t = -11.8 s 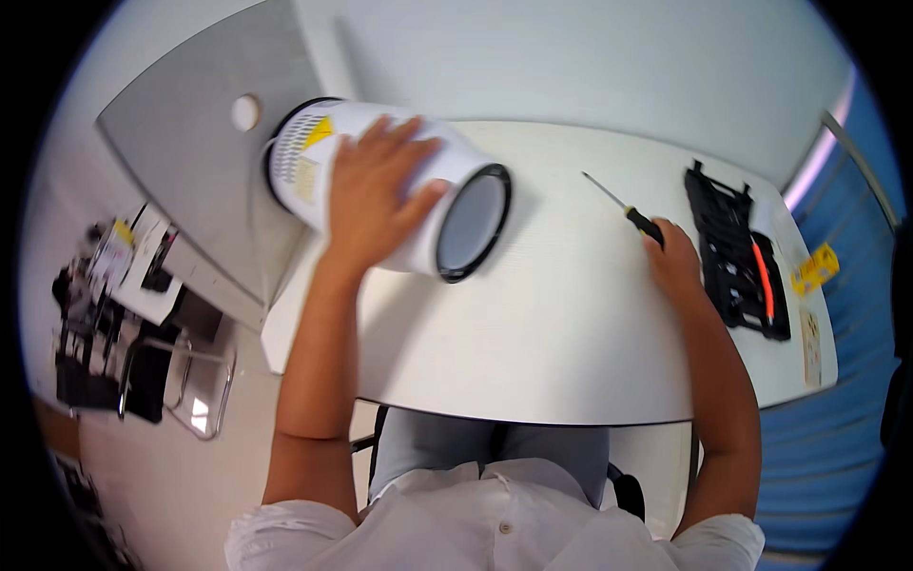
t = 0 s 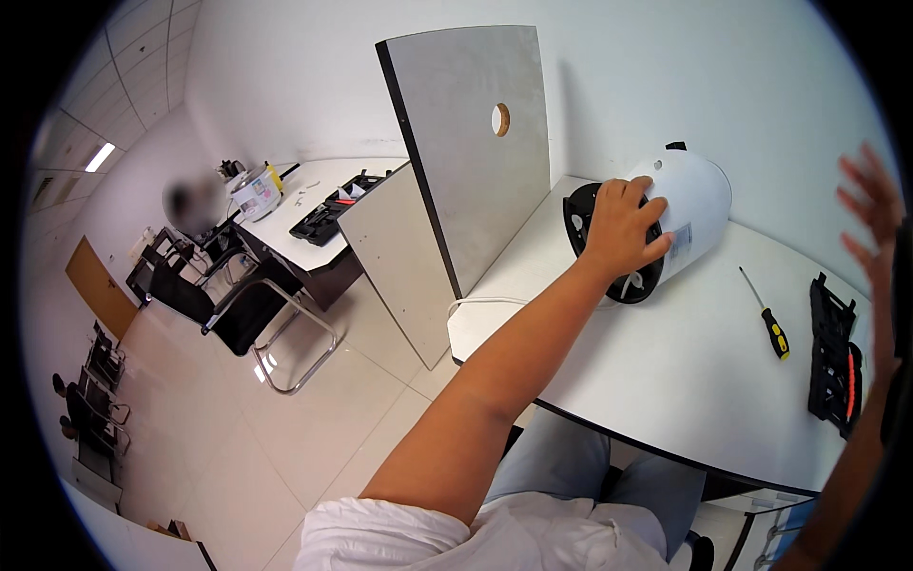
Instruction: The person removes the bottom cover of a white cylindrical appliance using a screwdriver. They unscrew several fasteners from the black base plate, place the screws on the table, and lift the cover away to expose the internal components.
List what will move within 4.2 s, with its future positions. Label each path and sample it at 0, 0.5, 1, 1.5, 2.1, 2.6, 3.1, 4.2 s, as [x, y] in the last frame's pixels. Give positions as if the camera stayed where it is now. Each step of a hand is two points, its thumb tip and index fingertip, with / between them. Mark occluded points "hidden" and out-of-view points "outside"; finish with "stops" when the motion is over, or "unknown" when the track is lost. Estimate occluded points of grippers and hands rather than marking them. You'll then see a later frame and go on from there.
white cylindrical appliance with black base: [653, 224] [655, 225] [669, 230] [673, 241] [671, 245] [674, 239] [668, 236] [653, 227]
left hand: [662, 238]/[656, 206] [707, 283]/[713, 249] [724, 325]/[740, 304] [562, 229]/[546, 225] [591, 237]/[618, 246] [587, 234]/[615, 238] [581, 231]/[599, 228] [583, 236]/[576, 219]

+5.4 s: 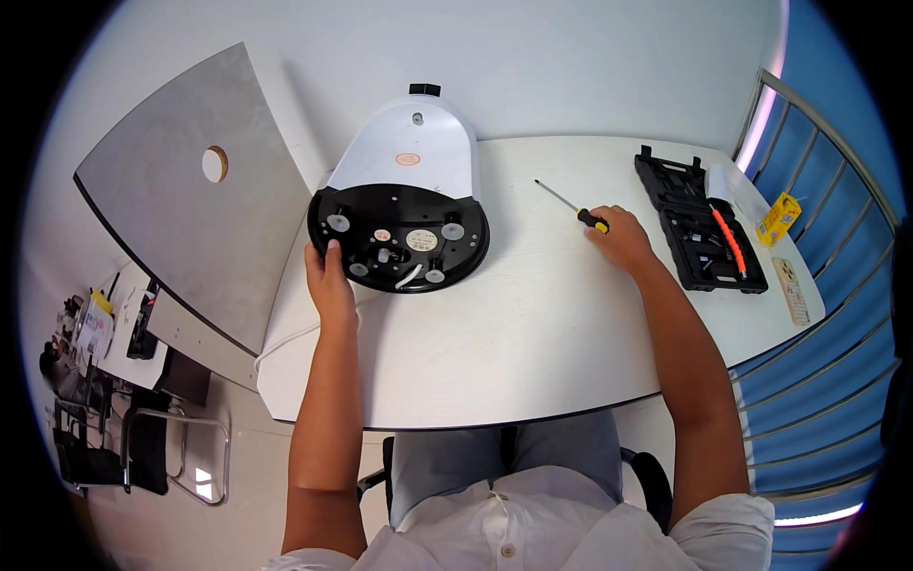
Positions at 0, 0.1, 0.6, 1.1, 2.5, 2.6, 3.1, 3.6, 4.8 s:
white cylindrical appliance with black base: [404, 193] [402, 193] [403, 193] [403, 193] [368, 185] [380, 181] [424, 181] [372, 204] [404, 193]
black and yellow screwdriver: [579, 213] [579, 213] [578, 213] [579, 213] [568, 173] [570, 170] [574, 162] [554, 172] [543, 176]
left hand: [329, 239]/[331, 234] [329, 240]/[331, 234] [329, 239]/[331, 232] [319, 241]/[331, 236] [322, 252]/[352, 232] [336, 252]/[366, 230] [382, 262]/[406, 242] [357, 280]/[386, 247] [354, 254]/[373, 238]

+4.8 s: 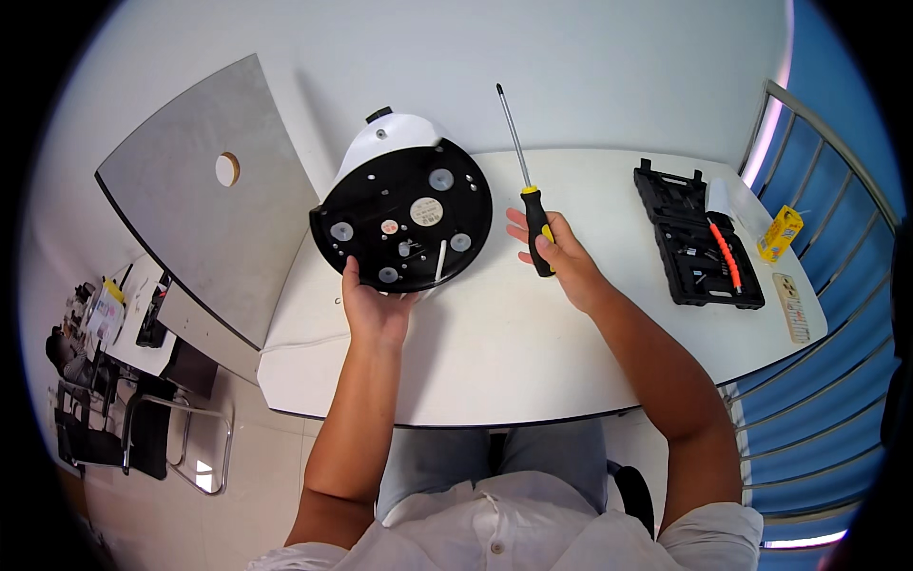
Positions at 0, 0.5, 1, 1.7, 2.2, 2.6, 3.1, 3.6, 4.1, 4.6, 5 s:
white cylindrical appliance with black base: [401, 203] [439, 192] [415, 199] [418, 209] [424, 204] [400, 198] [403, 202] stops
black and yellow screwdriver: [529, 188] [546, 184] [529, 206] [528, 211] [545, 190] [551, 218] [526, 247] [523, 244] [515, 248] [511, 239] [510, 243]
left hand: [351, 259]/[372, 244] [394, 240]/[366, 223] [418, 251]/[380, 198] [418, 194]/[413, 137] [417, 135]/[415, 145] [405, 144]/[400, 163] [398, 140]/[398, 166] [397, 138]/[395, 168] stops
right hand: [536, 232]/[523, 218] [551, 221]/[536, 214] [535, 238]/[522, 240] [533, 240]/[520, 238] [547, 226]/[539, 220] [576, 249]/[582, 227] [564, 274]/[569, 243] [557, 272]/[564, 242] [563, 288]/[562, 244] [557, 303]/[592, 242] [560, 299]/[586, 251]

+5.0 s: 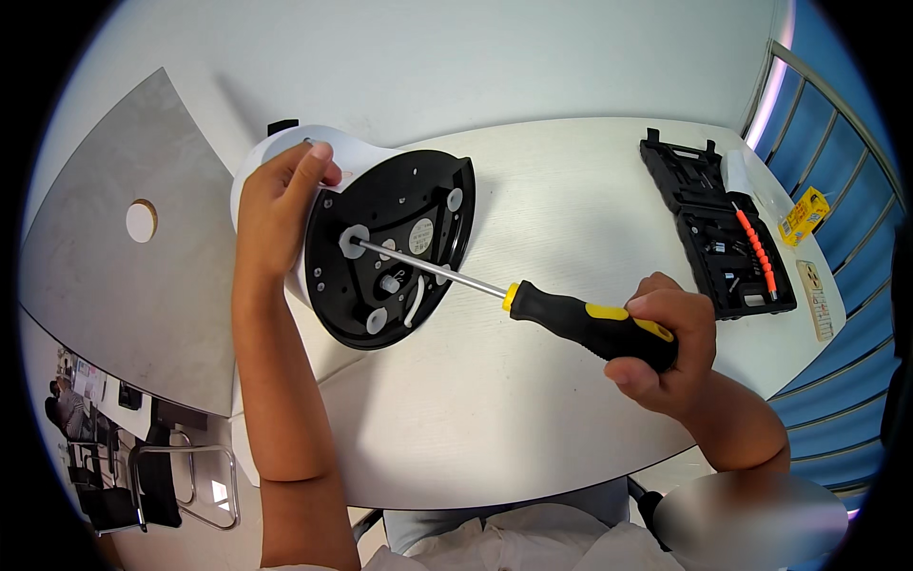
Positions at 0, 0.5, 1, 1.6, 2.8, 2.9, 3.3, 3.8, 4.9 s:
white cylindrical appliance with black base: [352, 230] [351, 230] [318, 237] [321, 236] stops
black and yellow screwdriver: [509, 297] [510, 302] [543, 290] [557, 261] [561, 266] [554, 275] [545, 286] [555, 261] [547, 266]
left hand: [325, 147]/[324, 186] [332, 153]/[334, 189] [356, 145]/[336, 195] [359, 147]/[331, 196] [361, 146]/[340, 187] [358, 146]/[337, 189] stops
right hand: [590, 379]/[628, 306] [583, 366]/[620, 347] [609, 317]/[589, 300] [597, 314]/[617, 257] [627, 316]/[618, 271] [622, 318]/[609, 294] [604, 331]/[591, 291] [614, 298]/[605, 253] [680, 338]/[685, 234]

